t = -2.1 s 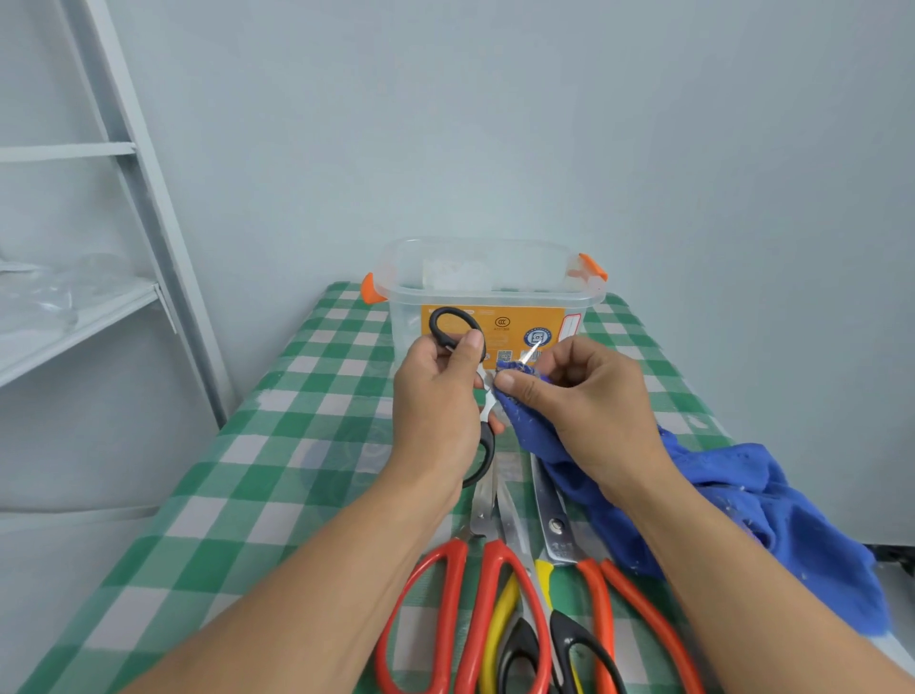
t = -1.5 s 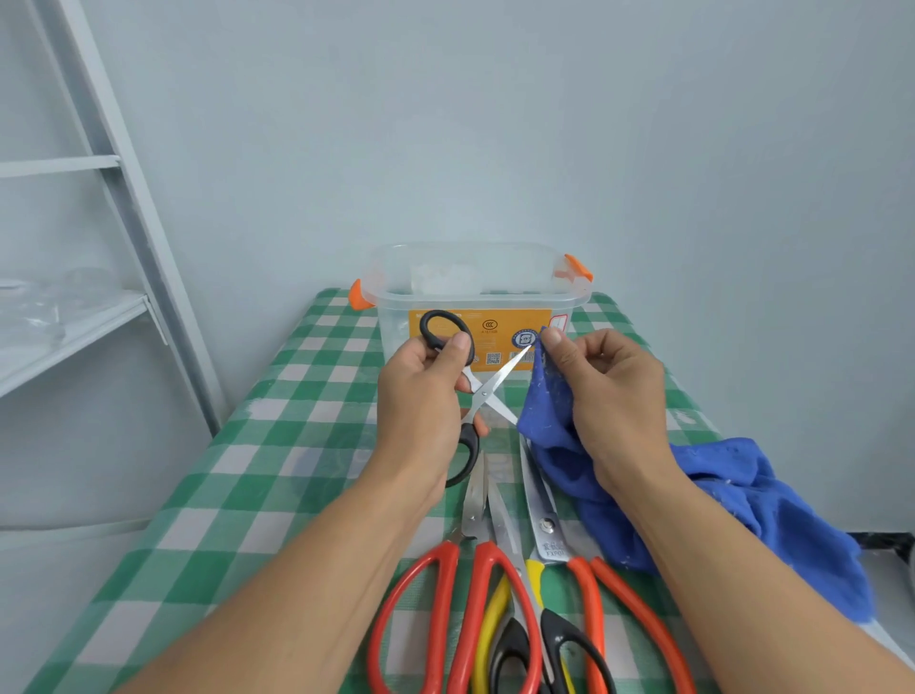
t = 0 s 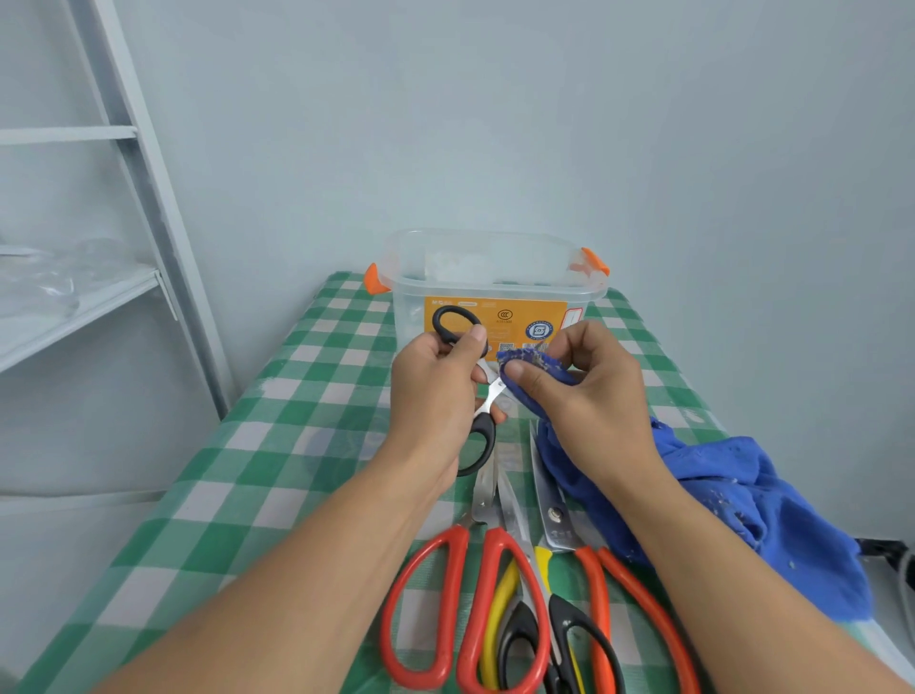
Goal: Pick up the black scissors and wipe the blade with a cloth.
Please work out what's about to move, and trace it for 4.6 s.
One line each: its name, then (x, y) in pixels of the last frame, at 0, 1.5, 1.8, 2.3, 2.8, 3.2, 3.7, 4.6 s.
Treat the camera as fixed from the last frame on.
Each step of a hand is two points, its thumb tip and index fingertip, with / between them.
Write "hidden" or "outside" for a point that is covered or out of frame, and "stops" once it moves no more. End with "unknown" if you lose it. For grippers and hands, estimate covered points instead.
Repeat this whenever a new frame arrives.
blue cloth: (692, 479) (710, 481) (700, 478) (695, 482) (714, 476) (701, 481) (713, 473) (702, 476)
left hand: (478, 326)/(483, 356) (478, 324)/(484, 348) (473, 323)/(479, 345) (481, 327)/(487, 346) (471, 321)/(478, 342) (474, 321)/(478, 343) (475, 319)/(483, 338) (487, 326)/(493, 344)
right hand: (510, 364)/(543, 367) (581, 319)/(604, 348) (514, 361)/(546, 370) (500, 365)/(539, 376) (576, 318)/(598, 344) (504, 365)/(533, 376) (580, 317)/(596, 346) (531, 353)/(549, 355)

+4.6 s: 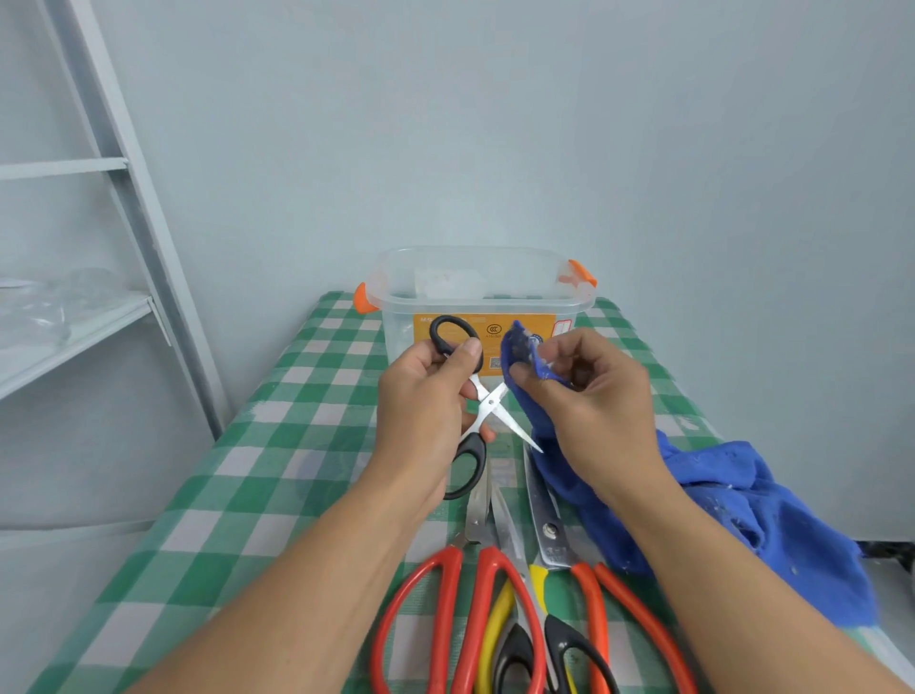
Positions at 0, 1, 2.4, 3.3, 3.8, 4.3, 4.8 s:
small black-handled scissors: (489, 402) (467, 383) (489, 355) (506, 352) (506, 354) (493, 356) (536, 384)
blue cloth: (695, 486) (617, 499) (682, 488) (619, 506) (702, 488) (693, 484) (627, 508)
left hand: (475, 342)/(480, 360) (438, 329)/(450, 342) (463, 339)/(464, 336) (468, 342)/(466, 342) (466, 346)/(464, 343) (467, 345)/(470, 342) (502, 359)/(499, 355)
right hand: (519, 368)/(537, 369) (565, 351)/(602, 344) (515, 355)/(506, 356) (586, 346)/(571, 355) (552, 353)/(541, 346) (519, 378)/(500, 370) (577, 324)/(571, 327)

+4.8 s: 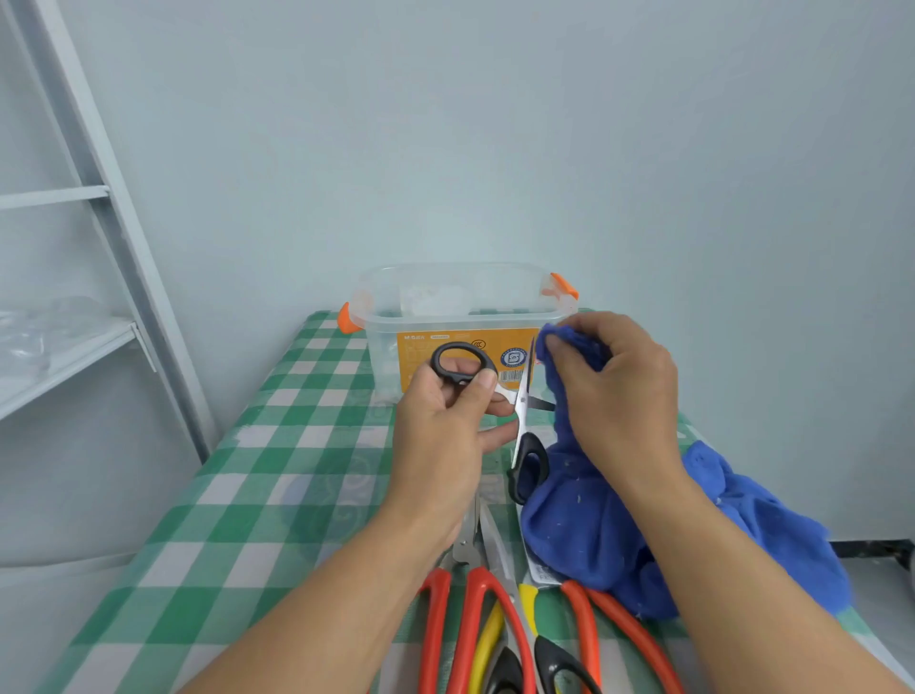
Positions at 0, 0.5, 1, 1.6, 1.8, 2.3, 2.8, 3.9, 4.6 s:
small black-handled scissors: (520, 399) (492, 389) (488, 379) (481, 370) (492, 370) (500, 372) (502, 372) (455, 327) (491, 340)
blue cloth: (615, 522) (694, 494) (623, 514) (681, 494) (683, 498) (684, 498) (688, 499) (622, 515) (617, 526)
left hand: (485, 375)/(481, 371) (474, 369)/(471, 363) (451, 359)/(446, 361) (464, 356)/(453, 366) (478, 370)/(489, 364) (486, 377)/(506, 370) (486, 374)/(506, 369) (408, 342)/(421, 342) (438, 351)/(446, 350)
right hand: (559, 337)/(551, 342) (510, 385)/(503, 379) (583, 332)/(582, 331) (509, 365)/(508, 363) (518, 366)/(517, 363) (523, 373)/(514, 360) (521, 369)/(512, 366) (577, 356)/(585, 372) (519, 385)/(514, 395)

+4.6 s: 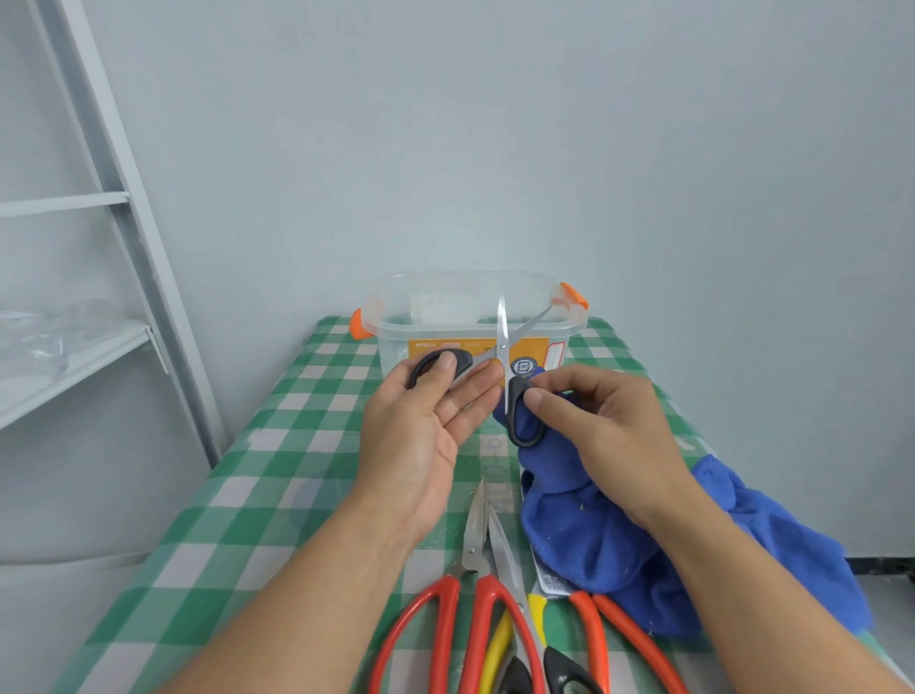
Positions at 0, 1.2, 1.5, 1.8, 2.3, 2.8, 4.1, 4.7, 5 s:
small black-handled scissors: (502, 349) (462, 363) (475, 373) (487, 380) (486, 383) (496, 388) (496, 402) (495, 404) (509, 407)
left hand: (450, 360)/(457, 358) (452, 389)/(471, 384) (459, 397)/(474, 394) (468, 402)/(481, 403) (482, 386)/(482, 403) (490, 378)/(497, 392) (501, 393)/(511, 428) (498, 386)/(518, 435) (486, 386)/(499, 420)
right hand: (529, 394)/(524, 404) (559, 397)/(554, 366) (566, 408)/(555, 390) (577, 408)/(545, 384) (525, 400)/(539, 364) (543, 384)/(550, 377) (517, 412)/(529, 426) (507, 400)/(521, 421) (522, 424)/(521, 397)

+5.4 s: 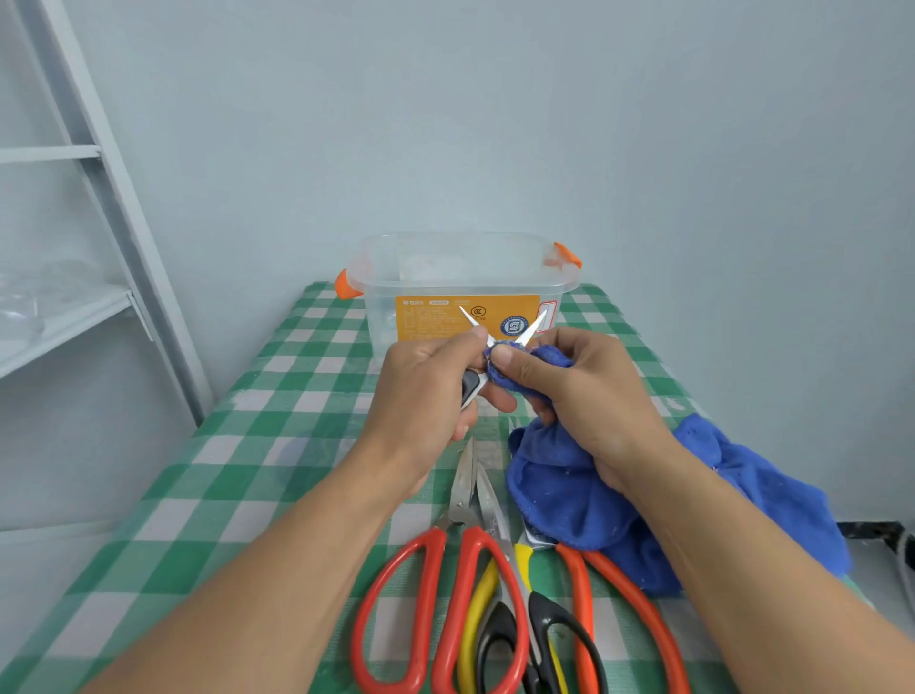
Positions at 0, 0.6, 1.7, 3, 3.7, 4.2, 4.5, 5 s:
small black-handled scissors: (493, 351) (495, 356) (501, 352) (493, 348) (482, 341) (477, 339) (478, 342) (487, 345)
blue cloth: (608, 504) (610, 507) (605, 511) (608, 503) (608, 496) (611, 501) (606, 508) (684, 473)
left hand: (480, 333)/(506, 377) (477, 328)/(493, 379) (479, 320)/(507, 374) (477, 318)/(502, 378) (456, 312)/(472, 357) (470, 325)/(481, 368) (470, 323)/(476, 378) (475, 329)/(487, 378)
right hand: (495, 351)/(518, 373) (497, 354)/(520, 361) (506, 346)/(514, 366) (499, 339)/(526, 370) (559, 312)/(563, 341) (539, 330)/(542, 334) (502, 365)/(504, 354) (512, 341)/(517, 376)

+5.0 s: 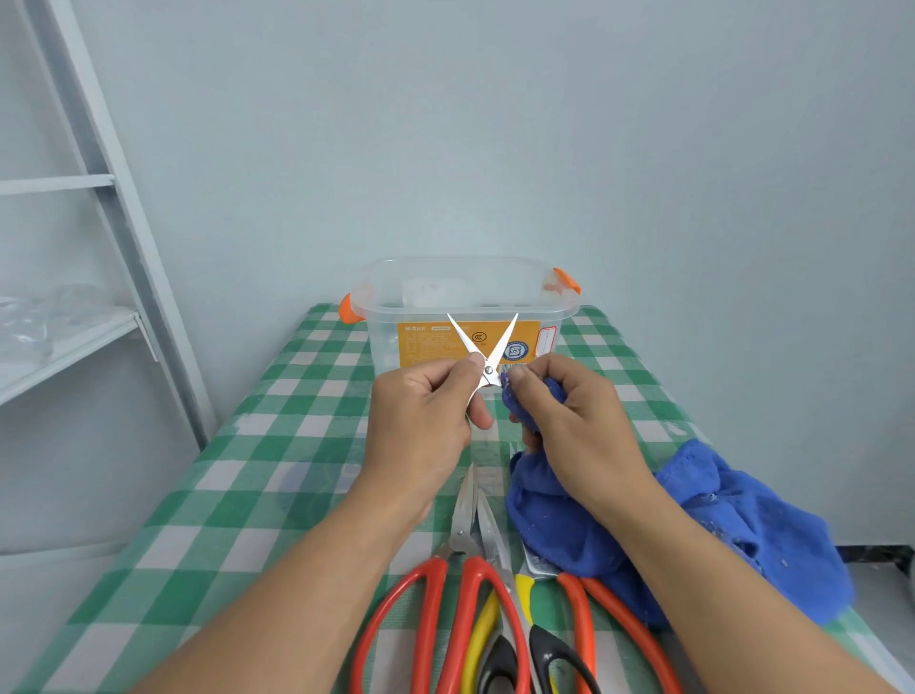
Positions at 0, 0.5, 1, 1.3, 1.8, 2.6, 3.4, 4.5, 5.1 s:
small black-handled scissors: (488, 371) (475, 363) (482, 366) (490, 369) (470, 357) (479, 365) (493, 358) stops
blue cloth: (683, 501) (609, 525) (683, 498) (687, 495) (613, 529) (609, 531) (680, 503) stops
left hand: (475, 355)/(487, 404) (463, 347)/(477, 395) (467, 345)/(490, 391) (471, 353)/(492, 401) (454, 343)/(474, 395) (460, 370)/(479, 378) (471, 372)/(497, 383) stops
right hand: (512, 367)/(517, 401) (545, 355)/(538, 360) (503, 375)/(520, 400) (519, 391)/(521, 398) (549, 383)/(546, 370) (517, 377)/(506, 372) (501, 380)/(489, 369) (507, 382)/(493, 376) (505, 378)/(490, 366)

